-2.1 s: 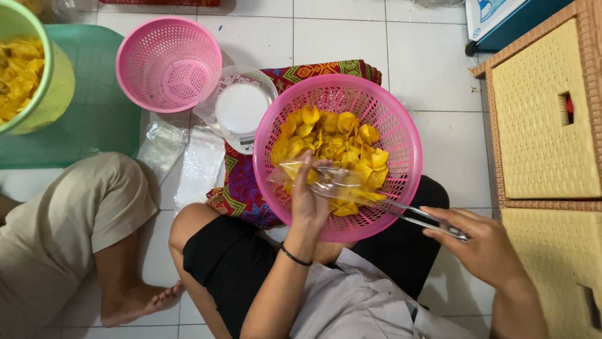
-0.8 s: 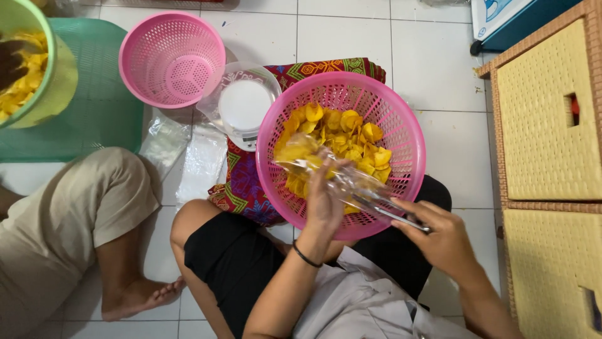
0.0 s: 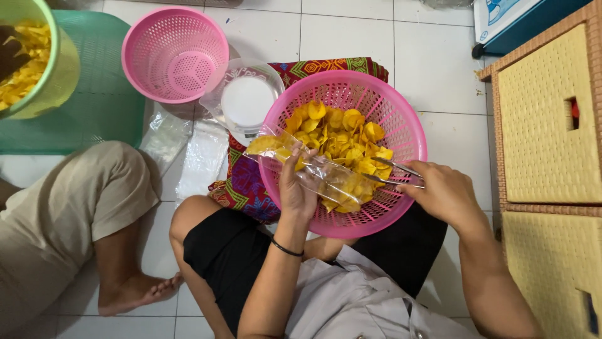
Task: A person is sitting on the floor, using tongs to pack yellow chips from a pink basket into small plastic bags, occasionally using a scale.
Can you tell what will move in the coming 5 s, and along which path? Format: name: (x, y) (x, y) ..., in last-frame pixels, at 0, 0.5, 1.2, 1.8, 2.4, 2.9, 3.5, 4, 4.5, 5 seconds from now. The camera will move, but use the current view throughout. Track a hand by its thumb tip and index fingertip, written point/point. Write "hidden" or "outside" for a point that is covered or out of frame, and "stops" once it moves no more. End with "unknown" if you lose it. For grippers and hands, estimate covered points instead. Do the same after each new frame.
metal tongs: (395, 173) (383, 171) (402, 205) (380, 196) (405, 188) (392, 192) (393, 184) (397, 190) (392, 187) (430, 186)
small clear plastic bag of chips: (306, 167) (308, 166) (320, 161) (324, 164) (327, 165) (319, 163) (317, 160) (316, 158) stops
left hand: (295, 152)/(298, 144) (297, 151)/(299, 143) (316, 151)/(320, 146) (321, 151)/(323, 144) (308, 152)/(312, 140) (307, 149)/(310, 141) (308, 148)/(311, 141) (306, 150)/(307, 137) stops
right hand: (408, 189)/(409, 169) (397, 185)/(395, 167) (416, 224)/(411, 200) (390, 216)/(391, 188) (411, 209)/(415, 177) (399, 202)/(394, 188) (401, 196)/(394, 180) (411, 207)/(405, 177) (403, 199)/(398, 183) (438, 205)/(438, 181)

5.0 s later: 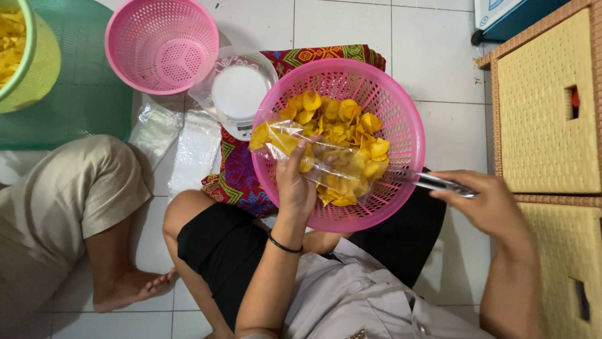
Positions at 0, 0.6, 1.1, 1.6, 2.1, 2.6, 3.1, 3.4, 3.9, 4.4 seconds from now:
metal tongs: (428, 181) (424, 173) (403, 169) (445, 195) (413, 191) (425, 197) (385, 186) (388, 190) (423, 192) (396, 132)
small clear plastic bag of chips: (310, 153) (305, 153) (300, 151) (302, 152) (306, 154) (313, 156) (331, 171) (334, 169) (317, 158) (323, 166)
left hand: (301, 145)/(302, 134) (302, 144)/(295, 130) (300, 143)/(293, 131) (304, 146)/(297, 131) (317, 151)/(307, 135) (330, 158)/(320, 137) (364, 173)/(353, 157) (350, 173)/(342, 157) (322, 154)/(325, 141) (314, 158)/(322, 150)
right hand: (437, 199)/(437, 175) (434, 190)/(436, 166) (419, 184)/(414, 168) (465, 216)/(455, 195) (423, 211)/(420, 190) (438, 216)/(431, 198) (392, 205)/(394, 188) (398, 216)/(401, 190) (435, 223)/(434, 184) (396, 152)/(415, 124)

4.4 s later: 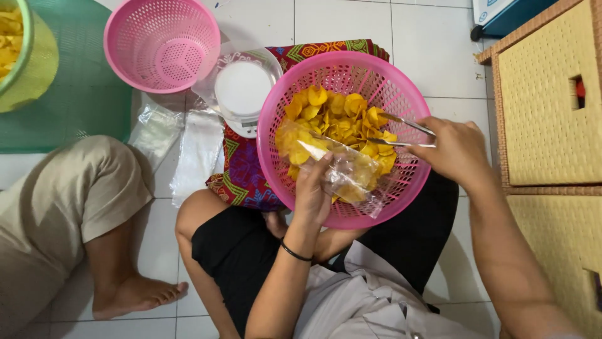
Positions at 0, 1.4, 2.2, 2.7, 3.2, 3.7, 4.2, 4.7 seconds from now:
metal tongs: (404, 132) (368, 115) (454, 209) (404, 189) (398, 182) (423, 173) (423, 163) (422, 149)
small clear plastic bag of chips: (334, 167) (330, 168) (331, 162) (326, 159) (334, 158) (352, 166) (375, 165) (371, 153)
left hand: (325, 158)/(333, 150) (318, 152)/(315, 150) (318, 154)/(325, 144) (322, 156)/(323, 146) (320, 152)/(338, 143) (350, 165)/(368, 171) (399, 222)/(381, 218) (324, 215)/(295, 183)
right hand: (405, 152)/(424, 124) (377, 129)/(376, 113) (472, 229)/(462, 201) (415, 198)/(407, 180) (424, 197)/(417, 176) (442, 189)/(441, 164) (439, 176)/(437, 158) (437, 169)/(437, 147)

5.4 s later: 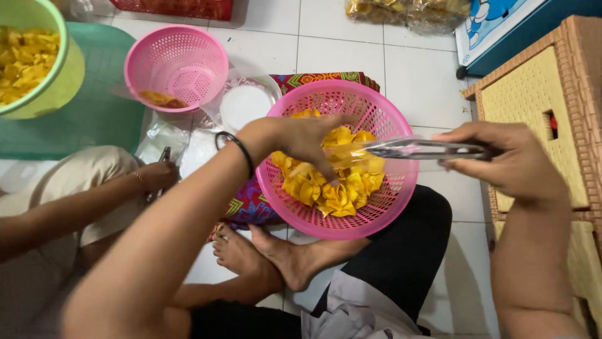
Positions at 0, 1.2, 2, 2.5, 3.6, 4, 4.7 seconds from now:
metal tongs: (428, 150) (380, 166) (456, 134) (468, 127) (376, 143) (456, 128) (428, 117)
small clear plastic bag of chips: (346, 155) (319, 128) (340, 139) (341, 138) (323, 129) (325, 132) (335, 136)
left hand: (328, 185)/(353, 119) (323, 163)/(296, 130) (327, 175)/(311, 133) (325, 176)/(309, 130) (323, 161)/(296, 132) (320, 165)/(295, 134) (323, 168)/(301, 135)
right hand: (452, 169)/(441, 140) (386, 183)/(394, 171) (465, 161)/(479, 122) (480, 148)/(500, 112) (384, 158)/(386, 142) (460, 146)/(472, 127) (442, 147)/(447, 128)

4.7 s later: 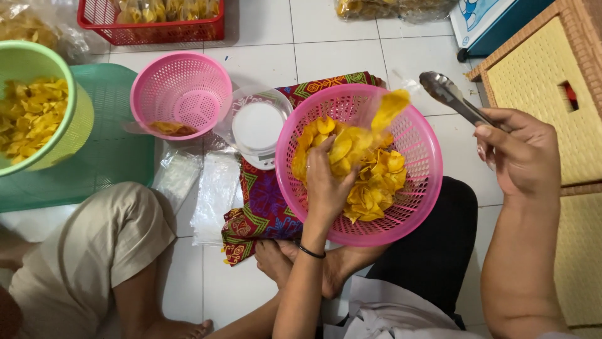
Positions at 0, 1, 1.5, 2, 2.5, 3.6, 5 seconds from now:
metal tongs: (461, 103) (523, 89) (535, 91) (523, 88) (516, 90) (398, 203) (397, 196)
small clear plastic bag of chips: (359, 134) (278, 90) (258, 111) (266, 126) (266, 126) (262, 127) (188, 123)
left hand: (357, 167)/(332, 138) (284, 103)/(264, 80) (247, 118)/(263, 93) (234, 151)/(218, 143) (268, 163)/(248, 148) (266, 147)/(266, 153) (188, 120)/(193, 125)
right hand: (480, 130)/(481, 110) (533, 124)/(534, 108) (539, 127)/(542, 109) (530, 124)/(534, 107) (526, 125)/(528, 107) (412, 220)/(415, 184) (414, 217)/(416, 187)

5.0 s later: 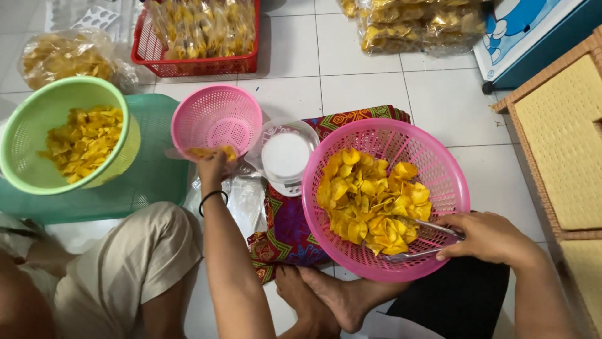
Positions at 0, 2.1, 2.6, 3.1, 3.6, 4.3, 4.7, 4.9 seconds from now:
metal tongs: (425, 240) (414, 249) stops
left hand: (218, 151)/(223, 156) (248, 242)/(252, 241) (192, 173)/(198, 174) (200, 190)/(207, 185) (253, 207)/(256, 206) (253, 210)/(257, 208) (255, 209)/(260, 206) (263, 211)/(266, 207)

